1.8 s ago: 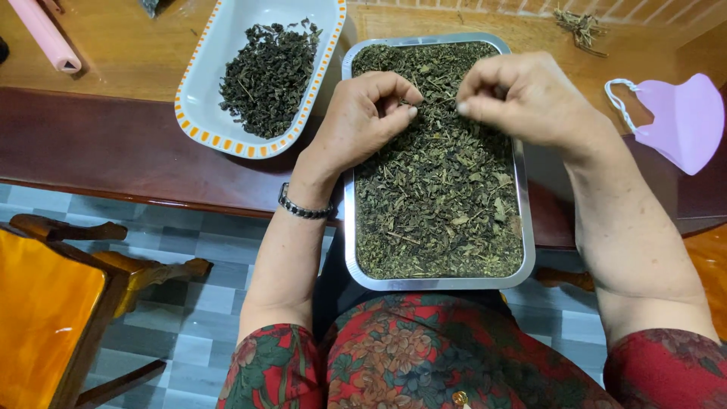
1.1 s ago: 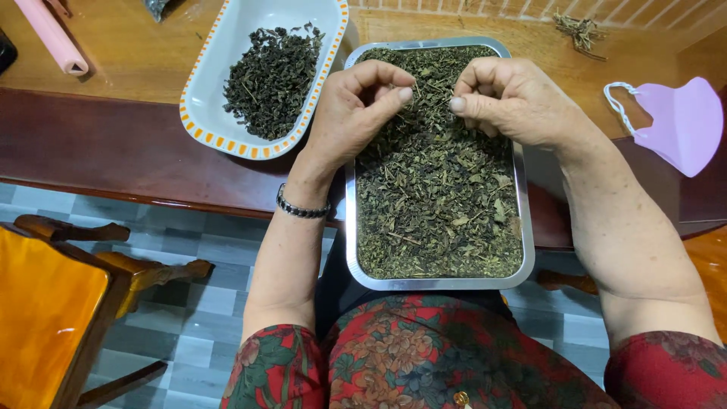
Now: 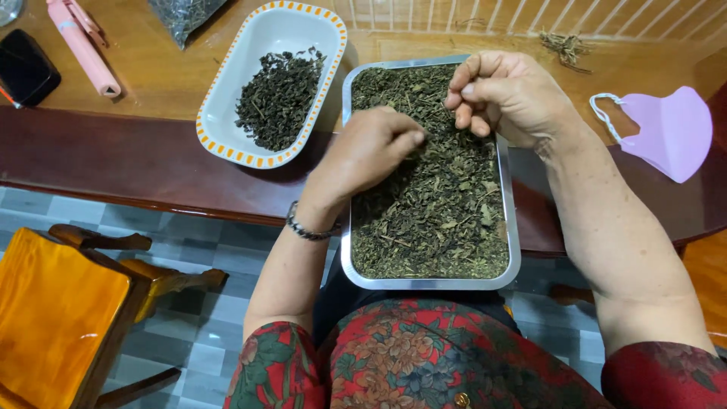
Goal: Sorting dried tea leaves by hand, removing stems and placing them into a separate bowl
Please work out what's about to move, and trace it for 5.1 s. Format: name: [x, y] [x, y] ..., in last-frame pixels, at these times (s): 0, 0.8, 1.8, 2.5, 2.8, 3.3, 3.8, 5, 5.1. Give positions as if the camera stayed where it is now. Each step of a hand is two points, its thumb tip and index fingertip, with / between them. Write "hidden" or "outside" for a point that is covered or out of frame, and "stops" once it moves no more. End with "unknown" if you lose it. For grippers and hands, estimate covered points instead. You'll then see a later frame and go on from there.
left hand: [417, 137]/[418, 139] [416, 145]/[421, 130] [377, 98]/[375, 92] [352, 91]/[359, 92] [352, 100]/[359, 93] [351, 100]/[357, 90] [376, 111]/[380, 107] [405, 134]/[391, 143] [405, 134]/[390, 143]
right hand: [459, 97]/[456, 86] [438, 111]/[441, 110] [409, 117]/[403, 116] [412, 100]/[409, 107] [441, 82]/[425, 82] [389, 134]/[398, 126] [422, 110]/[424, 109] [399, 76]/[373, 77] [403, 84]/[383, 88]

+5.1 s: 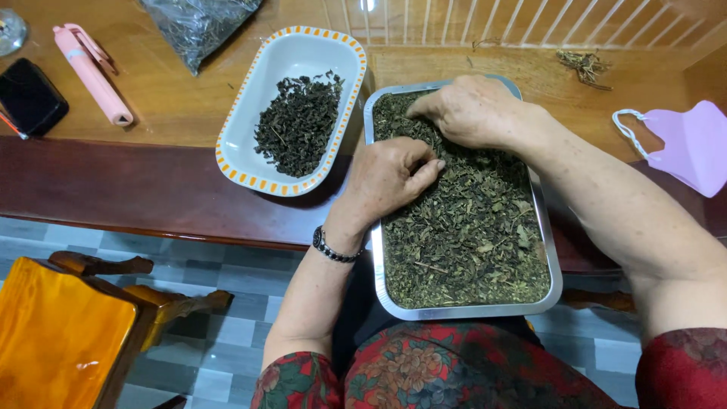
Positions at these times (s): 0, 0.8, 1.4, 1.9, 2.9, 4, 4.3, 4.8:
left hand: [440, 163]/[423, 172] [425, 135]/[427, 137] [423, 136]/[426, 136] [401, 100]/[402, 116] [421, 117]/[432, 110] [410, 107]/[407, 108] [410, 108]/[407, 109] [415, 109]/[412, 113]
right hand: [430, 111]/[407, 114] [442, 103]/[458, 107] [453, 103]/[461, 111] [487, 97]/[487, 92] [458, 112]/[470, 119] [486, 113]/[483, 121] [463, 143]/[451, 153] [458, 163]/[455, 156]

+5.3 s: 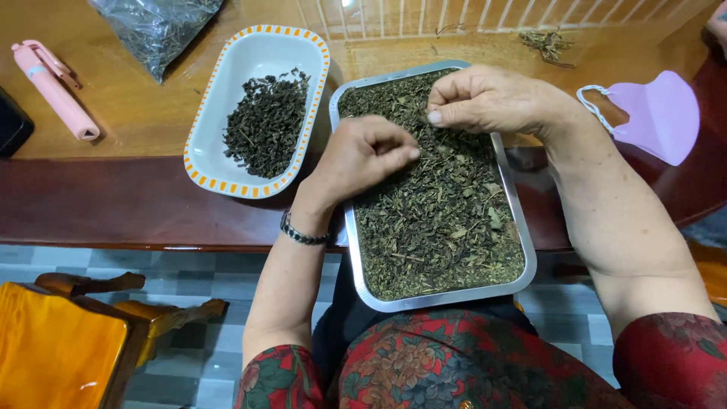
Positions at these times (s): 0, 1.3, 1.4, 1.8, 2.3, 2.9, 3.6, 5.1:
left hand: [418, 152]/[413, 149] [369, 91]/[379, 86] [369, 91]/[378, 86] [370, 91]/[378, 86] [373, 93]/[382, 90] [374, 96]/[384, 93] [376, 96]/[384, 93] [404, 124]/[406, 121]
right hand: [430, 123]/[441, 128] [438, 119]/[435, 121] [428, 125]/[427, 123] [396, 135]/[401, 135] [446, 93]/[434, 80] [428, 131]/[434, 137] [424, 123]/[419, 115] [437, 126]/[435, 124]

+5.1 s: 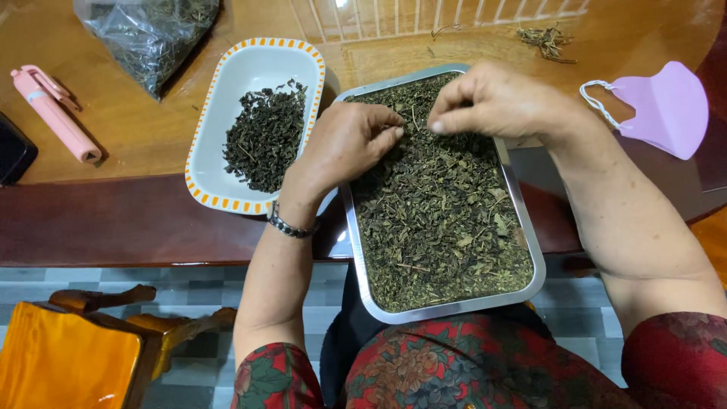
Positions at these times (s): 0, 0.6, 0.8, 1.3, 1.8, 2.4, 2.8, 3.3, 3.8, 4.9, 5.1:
left hand: [401, 133]/[403, 130] [389, 129]/[394, 119] [390, 130]/[396, 120] [394, 129]/[398, 119] [399, 138]/[401, 127] [413, 156]/[421, 148] [406, 150]/[413, 142] [414, 160]/[423, 155] [413, 142]/[418, 145] [374, 97]/[387, 91] [374, 98]/[386, 91]
right hand: [434, 134]/[433, 131] [430, 150]/[438, 148] [413, 151]/[423, 150] [423, 146]/[431, 148] [430, 146]/[436, 139] [427, 161]/[436, 155] [432, 148]/[437, 148] [439, 93]/[455, 96] [441, 99]/[435, 94] [436, 115]/[441, 115] [437, 113]/[440, 116]

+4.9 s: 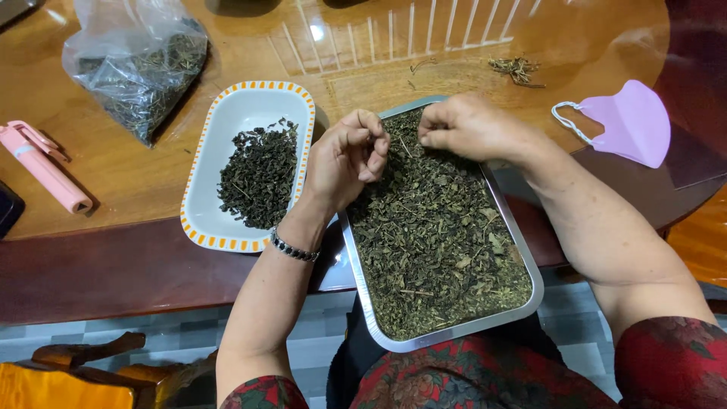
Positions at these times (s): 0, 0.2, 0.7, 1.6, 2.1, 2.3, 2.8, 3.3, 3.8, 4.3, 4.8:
left hand: [366, 133]/[378, 127] [366, 134]/[377, 127] [372, 133]/[385, 126] [418, 166]/[407, 135] [416, 161]/[405, 146] [411, 151]/[401, 146] [421, 164]/[400, 152] [410, 156]/[398, 159] [406, 155]/[398, 159] [374, 116]/[371, 115] [109, 91]/[167, 83]
right hand: [424, 144]/[429, 144] [425, 143]/[428, 145] [423, 143]/[428, 150] [413, 144]/[420, 150] [408, 137]/[417, 142] [407, 139]/[414, 142] [409, 134]/[423, 144] [403, 136]/[418, 150] [423, 108]/[433, 124] [395, 74]/[390, 90] [222, 63]/[218, 99]

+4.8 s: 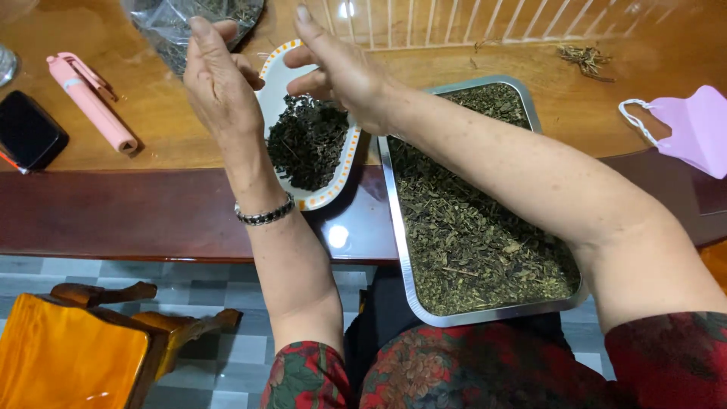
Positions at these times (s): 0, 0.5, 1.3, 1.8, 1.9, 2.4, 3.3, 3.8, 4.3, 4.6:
metal tray of dried tea leaves: [480, 200] [480, 200] [484, 198] [470, 199] [466, 198] [477, 178] stops
left hand: [194, 25]/[240, 29] [317, 35]/[321, 35] [413, 104]/[432, 85] [401, 104]/[422, 78] [400, 104]/[420, 74] [412, 83]/[424, 64] [457, 96]/[459, 89] [475, 125]/[470, 113] [478, 146]/[473, 134] [465, 132]/[465, 127]
right hand: [308, 11]/[284, 54] [482, 71]/[498, 91] [499, 101]/[481, 116] [473, 110]/[497, 132] [471, 104]/[474, 128] [508, 80]/[514, 99] [460, 110]/[482, 112] [488, 102]/[496, 106] [505, 93]/[513, 95] [515, 102]/[511, 96]

